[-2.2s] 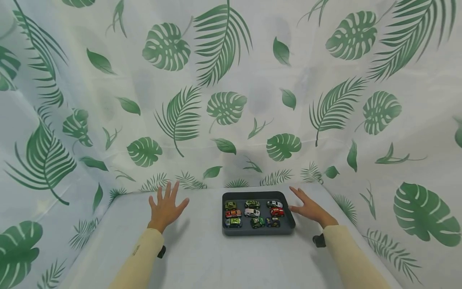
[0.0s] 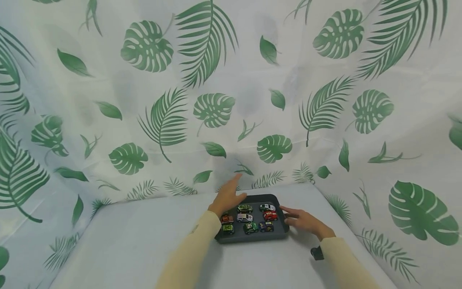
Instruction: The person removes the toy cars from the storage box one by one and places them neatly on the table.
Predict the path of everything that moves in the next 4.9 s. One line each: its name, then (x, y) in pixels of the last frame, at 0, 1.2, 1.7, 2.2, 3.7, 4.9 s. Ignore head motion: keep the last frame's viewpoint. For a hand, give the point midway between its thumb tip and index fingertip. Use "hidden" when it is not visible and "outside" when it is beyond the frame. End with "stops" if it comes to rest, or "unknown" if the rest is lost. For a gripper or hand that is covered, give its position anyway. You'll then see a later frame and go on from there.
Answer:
white and black toy car: (267, 207) (267, 207) (269, 208) (268, 207) (213, 193) (201, 208)
left hand: (252, 183) (276, 195) (276, 200) (275, 199) (222, 184) (208, 200)

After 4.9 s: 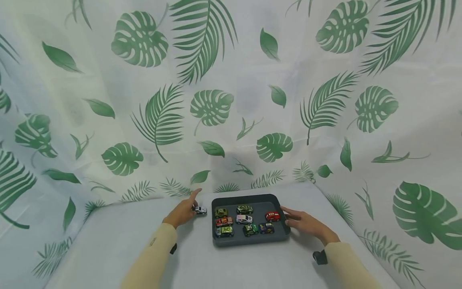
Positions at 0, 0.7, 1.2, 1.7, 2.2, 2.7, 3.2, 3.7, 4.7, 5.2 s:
left hand: (206, 201) (207, 205) (208, 200) (224, 188) (242, 181) (255, 178) (264, 178) (270, 181) (281, 196) (282, 200)

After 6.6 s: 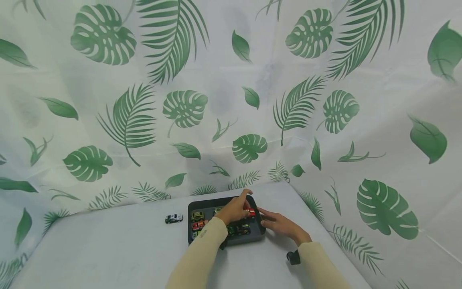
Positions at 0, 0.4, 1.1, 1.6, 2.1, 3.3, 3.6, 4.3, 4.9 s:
red toy car: (250, 213) (248, 212) (244, 210) (232, 205) (214, 202) (175, 219) (176, 225) (174, 228) (172, 229)
left hand: (259, 204) (258, 210) (255, 210) (242, 204) (225, 201) (185, 217) (186, 223) (185, 226) (189, 213)

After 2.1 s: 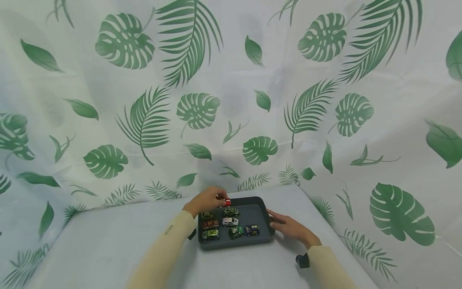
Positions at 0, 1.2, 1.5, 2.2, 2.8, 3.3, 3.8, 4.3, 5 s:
red toy car: (224, 202) (186, 217) (187, 223) (185, 226) stops
left hand: (235, 202) (195, 216) (196, 222) (195, 224) (200, 212) (223, 195) (243, 192) (253, 195) (269, 208)

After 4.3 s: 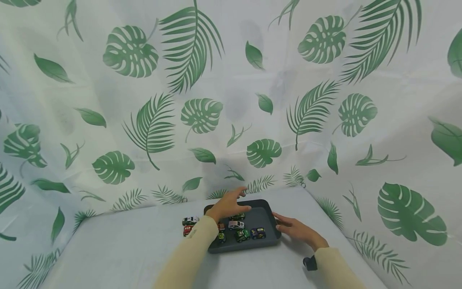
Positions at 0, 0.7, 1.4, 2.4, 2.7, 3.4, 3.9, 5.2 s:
dark purple and yellow toy car: (258, 234) (258, 234) (259, 233) (258, 221) (250, 216) (226, 211) (208, 212) (190, 238)
left hand: (257, 197) (274, 210) (274, 226) (270, 222) (263, 217) (239, 210) (222, 211) (203, 238)

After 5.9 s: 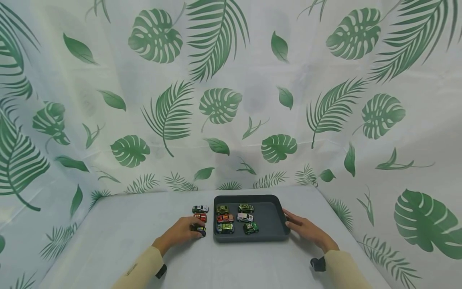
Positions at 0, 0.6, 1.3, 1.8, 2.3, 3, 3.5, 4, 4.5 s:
left hand: (211, 231) (211, 220) (225, 194) (236, 190) (244, 189) (258, 186) (264, 188) (264, 191) (262, 195)

